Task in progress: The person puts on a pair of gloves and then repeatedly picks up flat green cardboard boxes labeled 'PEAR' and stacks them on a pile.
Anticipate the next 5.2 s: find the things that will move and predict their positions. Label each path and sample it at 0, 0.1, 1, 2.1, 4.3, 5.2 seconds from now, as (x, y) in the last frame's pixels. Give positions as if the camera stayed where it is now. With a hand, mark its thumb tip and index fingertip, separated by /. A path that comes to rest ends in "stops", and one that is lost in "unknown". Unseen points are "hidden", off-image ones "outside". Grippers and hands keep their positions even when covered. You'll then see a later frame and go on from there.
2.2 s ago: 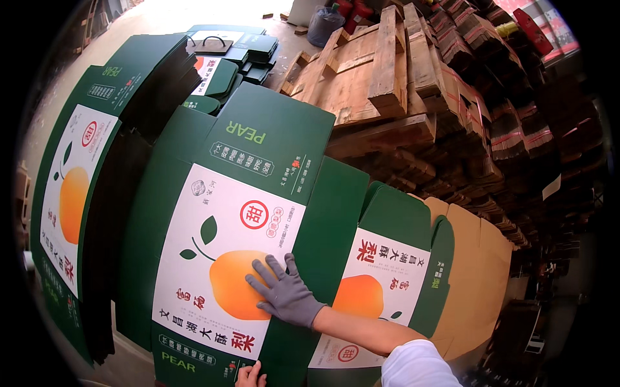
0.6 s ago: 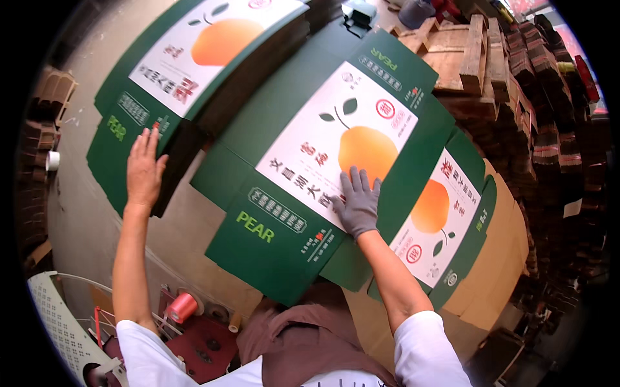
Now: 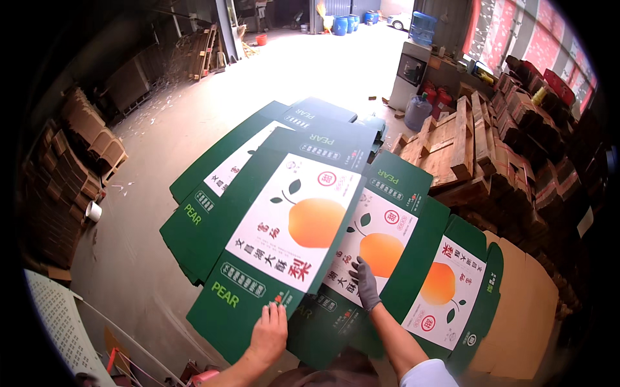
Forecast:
flat green PEAR box sheet: (294, 221) (318, 243) (361, 245) (359, 243) (358, 261) (358, 265)
green box sheet with rounded flap and brown back: (518, 305) (518, 305) (518, 305) (521, 307) (449, 302) (451, 301)
left hand: (280, 326)/(279, 307) (298, 354)/(299, 337) (344, 336)/(343, 319) (384, 321)/(384, 301) (366, 343)/(366, 327) (367, 340)/(371, 322)
right hand: (359, 266)/(355, 261) (367, 261)/(359, 259) (430, 303)/(431, 300) (544, 354)/(543, 360) (461, 224)/(463, 222) (460, 223)/(461, 223)

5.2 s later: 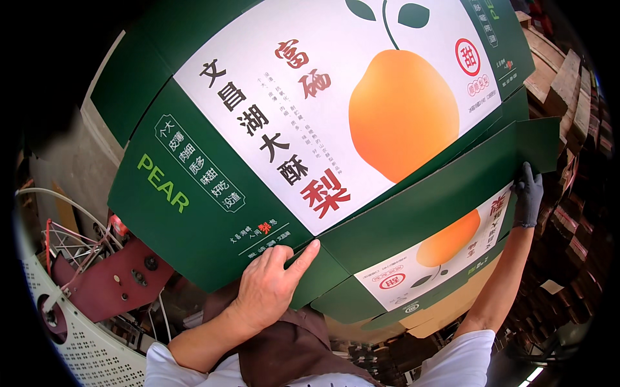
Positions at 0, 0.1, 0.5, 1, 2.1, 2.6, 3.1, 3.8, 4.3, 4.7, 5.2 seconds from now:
flat green PEAR box sheet: (344, 102) (344, 102) (345, 98) (362, 69) (363, 69) (370, 67) (377, 66) (349, 68) (364, 59) (350, 63) (350, 63)
green box sheet with rounded flap and brown back: (441, 250) (441, 250) (441, 250) (431, 237) (426, 235) (440, 236) (446, 237) stops
left hand: (296, 271)/(315, 245) (296, 271)/(315, 245) (294, 271)/(312, 244) (293, 269)/(303, 241) (290, 268)/(302, 239) unknown
right hand: (526, 165)/(524, 164) (526, 164)/(524, 163) (525, 163)/(524, 162) (512, 154)/(513, 159) (501, 146)/(507, 151) (478, 130)/(496, 115) (375, 157)/(397, 110) (458, 79)/(484, 70) (313, 172)/(355, 140) (295, 178)/(342, 145) (355, 179)/(355, 143)

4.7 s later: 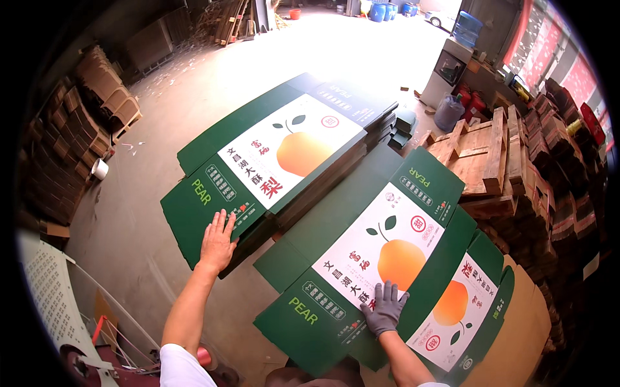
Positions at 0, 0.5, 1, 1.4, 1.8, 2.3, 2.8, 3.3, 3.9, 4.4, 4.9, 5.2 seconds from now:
flat green PEAR box sheet: (289, 153) (352, 241) (384, 245) (384, 238) (372, 227) (362, 224) (384, 240) (387, 245) (387, 245) (385, 258) (381, 262) (381, 263)
green box sheet with rounded flap and brown back: (518, 334) (518, 334) (518, 334) (518, 334) (503, 340) (503, 335) (562, 303) (466, 306) (456, 312) (458, 319) (466, 318) (467, 317)
left hand: (238, 242)/(233, 215) (301, 359)/(305, 339) (344, 349)/(349, 329) (347, 341)/(347, 320) (350, 323)/(348, 299) (338, 319)/(341, 298) (391, 337)/(390, 320) (386, 336)/(386, 337) (378, 362)/(374, 361) (375, 354)/(372, 345) (378, 348)/(384, 330) (378, 347)/(384, 328)
right hand: (364, 305)/(382, 285) (389, 288)/(386, 279) (409, 282)/(409, 280) (458, 340)/(458, 337) outside outside unknown

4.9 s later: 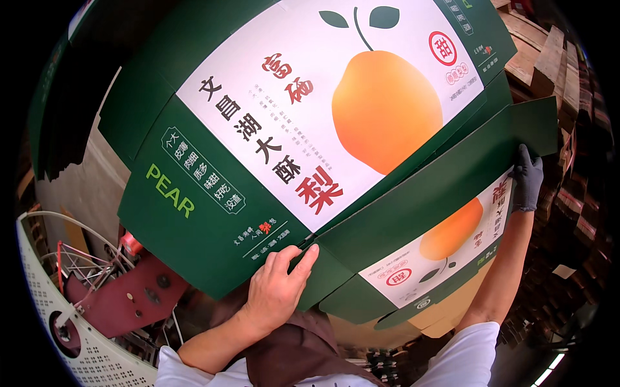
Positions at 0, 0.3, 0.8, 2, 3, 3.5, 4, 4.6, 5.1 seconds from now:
flat green PEAR box sheet: (331, 104) (331, 105) (330, 106) (347, 74) (347, 71) (345, 71) (343, 73) (339, 74) (339, 76)
green box sheet with rounded flap and brown back: (446, 240) (446, 238) (445, 236) (442, 228) (436, 225) (433, 226) (426, 228) (430, 226) (434, 229)
left hand: (301, 275)/(314, 250) (302, 272)/(314, 245) (300, 269)/(317, 242) (302, 269)/(308, 239) stops
right hand: (522, 146)/(523, 146) (521, 144)/(521, 142) (519, 142)/(518, 139) (504, 136)/(508, 143) (498, 131)/(503, 139) (496, 130)/(502, 140) (496, 129)/(502, 139) (483, 124)/(506, 113) (465, 111)/(477, 97)

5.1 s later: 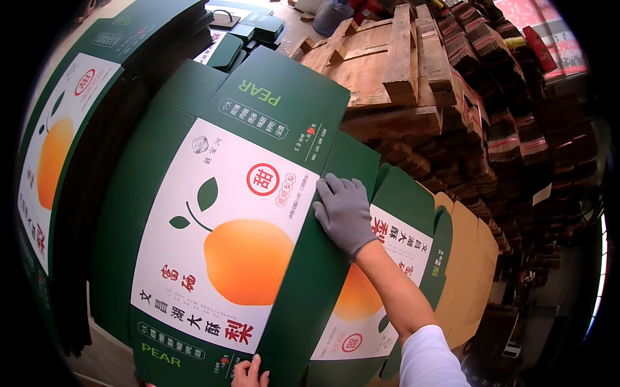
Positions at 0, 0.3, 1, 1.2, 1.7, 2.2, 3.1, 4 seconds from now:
flat green PEAR box sheet: (218, 237) (215, 239) (215, 241) (215, 238) (209, 248) (209, 248) hidden hidden
flat green PEAR box sheet: (56, 157) (56, 157) (56, 157) (56, 157) (56, 157) (54, 150) (213, 251) (212, 236)
green box sheet with rounded flap and brown back: (470, 271) (470, 271) (470, 271) (470, 271) (470, 271) (470, 271) (470, 271) (449, 279)
left hand: (267, 373)/(256, 355) (266, 371)/(255, 354) (269, 368)/(261, 351) (269, 366)/(261, 349) (58, 292)/(39, 268) (59, 300)/(45, 271) (238, 386)/(232, 372) (243, 342)/(227, 314)
right hand: (318, 204)/(323, 182) (270, 255)/(271, 217) (262, 224)/(278, 191) (237, 289)/(245, 258) (224, 320)/(232, 289) (261, 327)/(271, 300) (284, 268)/(285, 257) (440, 334)/(441, 336)

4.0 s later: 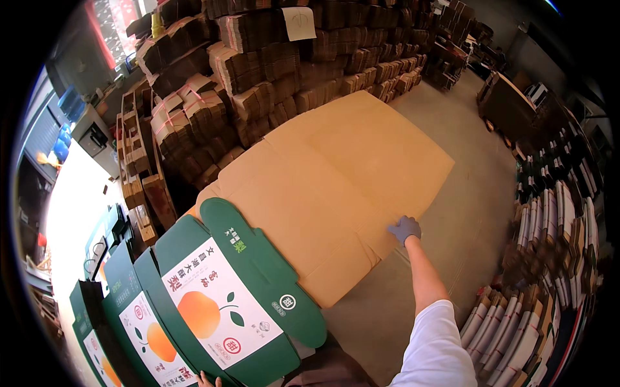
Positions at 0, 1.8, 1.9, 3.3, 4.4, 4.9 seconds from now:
flat green PEAR box sheet: (153, 343) (155, 349) (155, 349) (167, 360) (167, 360) (153, 345)
green box sheet with rounded flap and brown back: (329, 189) (224, 306) (224, 306) (230, 289) (230, 289) (209, 308)
left hand: (220, 378)/(200, 369) outside outside outside/(213, 379) stops
right hand: (391, 228)/(402, 224) (163, 258)/(170, 250) (162, 260)/(170, 253) (154, 246)/(157, 239) (155, 246)/(158, 241) (159, 258)/(161, 249)

